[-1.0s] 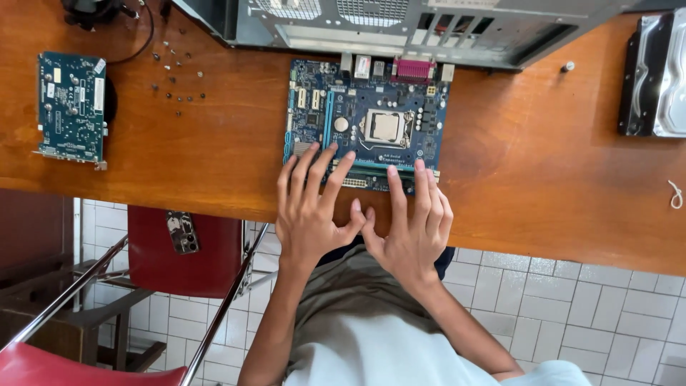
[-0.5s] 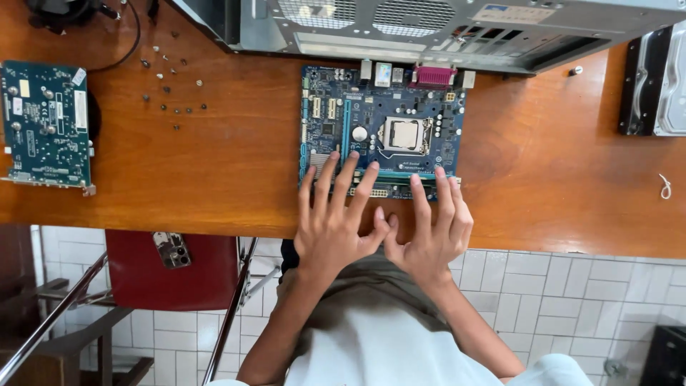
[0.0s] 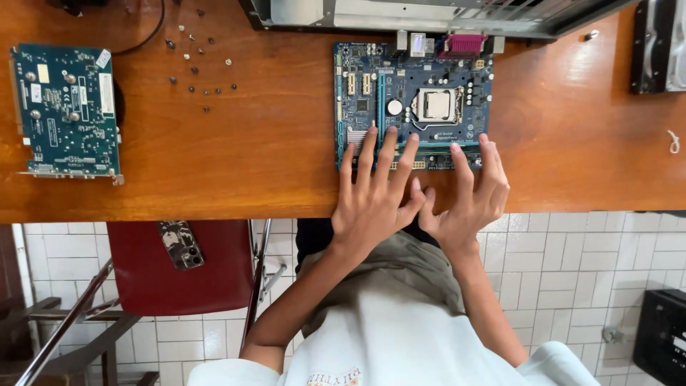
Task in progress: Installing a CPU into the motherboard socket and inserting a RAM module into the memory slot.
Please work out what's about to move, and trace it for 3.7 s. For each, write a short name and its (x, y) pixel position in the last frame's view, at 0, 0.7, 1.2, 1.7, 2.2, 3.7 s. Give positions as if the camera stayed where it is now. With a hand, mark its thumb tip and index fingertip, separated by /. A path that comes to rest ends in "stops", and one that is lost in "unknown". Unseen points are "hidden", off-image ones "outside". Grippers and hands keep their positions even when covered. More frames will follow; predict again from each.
left hand: (413, 183)/(417, 136) (413, 181)/(433, 137) (468, 173)/(501, 134) (506, 157)/(524, 96) (499, 152)/(518, 97) (401, 65)/(412, 22)
right hand: (427, 187)/(453, 143) (432, 186)/(456, 143) (471, 173)/(495, 133) (602, 61)/(614, 46) (585, 20)/(595, 31) (495, 38)/(493, 34)

